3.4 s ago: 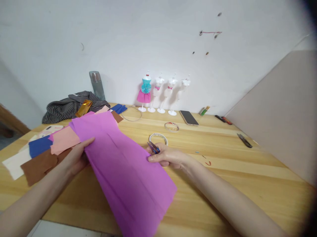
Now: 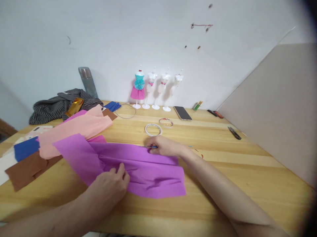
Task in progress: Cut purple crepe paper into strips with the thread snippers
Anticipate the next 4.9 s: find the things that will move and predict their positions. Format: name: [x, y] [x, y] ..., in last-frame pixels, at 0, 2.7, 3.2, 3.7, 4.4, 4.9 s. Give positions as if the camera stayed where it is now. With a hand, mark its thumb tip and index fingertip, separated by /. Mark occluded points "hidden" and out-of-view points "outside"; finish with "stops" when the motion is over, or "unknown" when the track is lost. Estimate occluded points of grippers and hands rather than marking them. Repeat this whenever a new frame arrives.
purple crepe paper sheet: [124, 163] [110, 185] [114, 190] [111, 192] [110, 167] [105, 168]
thread snippers: [152, 147] [153, 152] [151, 163] [145, 162] [157, 139] [155, 142]
left hand: [114, 179]/[125, 174] [95, 151]/[102, 150] [82, 170]/[86, 177] [69, 180]/[87, 173] [77, 147]/[91, 143] [69, 155]/[88, 145]
right hand: [151, 152]/[150, 152] [157, 171]/[141, 152] [152, 171]/[146, 169] [149, 167]/[147, 163] [155, 145]/[156, 144] [154, 149]/[155, 148]

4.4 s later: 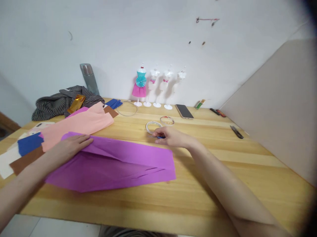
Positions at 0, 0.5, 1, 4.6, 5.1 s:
purple crepe paper sheet: [111, 163] [106, 165] [102, 155] [113, 157] [113, 155]
thread snippers: [158, 136] [156, 140] [161, 181] [172, 151] [173, 148]
left hand: [79, 143]/[93, 139] [71, 151]/[90, 141] [125, 168]/[121, 178] unknown
right hand: [156, 142]/[157, 141] [155, 146]/[156, 145] [158, 180]/[146, 178] [171, 157]/[172, 156] [170, 151]/[174, 152]

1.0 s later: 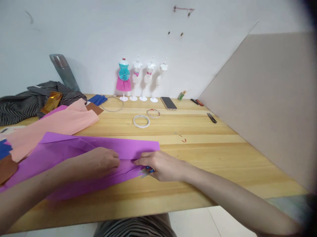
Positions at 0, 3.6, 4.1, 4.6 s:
purple crepe paper sheet: [87, 155] [100, 155] stops
thread snippers: [149, 170] [158, 141] stops
right hand: [146, 170]/[134, 170] [157, 147]/[158, 146] [156, 142]/[159, 142] [157, 143]/[157, 141]

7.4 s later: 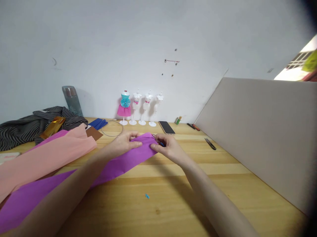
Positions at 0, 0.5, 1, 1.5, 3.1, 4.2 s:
purple crepe paper sheet: [106, 170] [80, 174] [101, 182] [104, 187] [87, 184] [90, 174]
thread snippers: [160, 142] [159, 151] [160, 155] [163, 160] [145, 147] [164, 175]
left hand: [144, 144]/[144, 142] [142, 162]/[144, 157] [134, 163]/[134, 161] [122, 171]/[124, 172] [125, 177]/[130, 180] [122, 174]/[123, 181]
right hand: [150, 145]/[156, 148] [156, 157]/[162, 158] [159, 161]/[166, 160] [165, 166]/[167, 168] [145, 151]/[141, 151] [165, 177]/[159, 180]

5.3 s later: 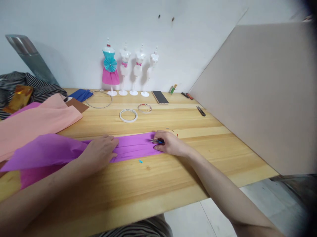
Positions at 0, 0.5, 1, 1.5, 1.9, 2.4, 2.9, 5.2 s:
purple crepe paper sheet: [77, 149] [66, 146] [89, 129] [76, 132] [74, 133] [75, 135] [75, 135] [94, 143]
thread snippers: [158, 141] [163, 133] [156, 108] [154, 126] [152, 122] [151, 119] [151, 118] [159, 133]
left hand: [114, 152]/[114, 152] [110, 141]/[106, 144] [106, 110]/[102, 115] [108, 138]/[108, 143] [108, 136]/[105, 139] [108, 134]/[108, 130] [109, 134]/[108, 131] unknown
right hand: [156, 147]/[156, 145] [158, 138]/[162, 138] [151, 112]/[153, 113] [153, 132]/[157, 130] [150, 129]/[156, 127] [148, 125]/[146, 121] [147, 123]/[145, 120] [157, 140]/[162, 138]

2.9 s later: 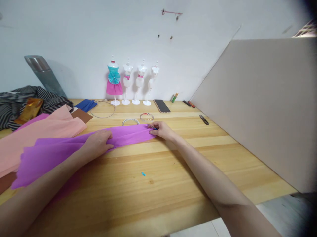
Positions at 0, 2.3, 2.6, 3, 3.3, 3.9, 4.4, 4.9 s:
purple crepe paper sheet: [79, 145] [97, 153] [95, 154] [94, 155] [92, 152] [99, 151] [99, 151] [97, 151]
thread snippers: [153, 127] [162, 143] [161, 143] [162, 143] [162, 143] [169, 141] [163, 140] [159, 153]
right hand: [150, 132]/[147, 129] [160, 151]/[165, 148] [160, 151]/[165, 149] [161, 151]/[165, 149] [161, 151]/[165, 149] [168, 147]/[170, 147] [159, 146]/[159, 147] [161, 155]/[160, 156]

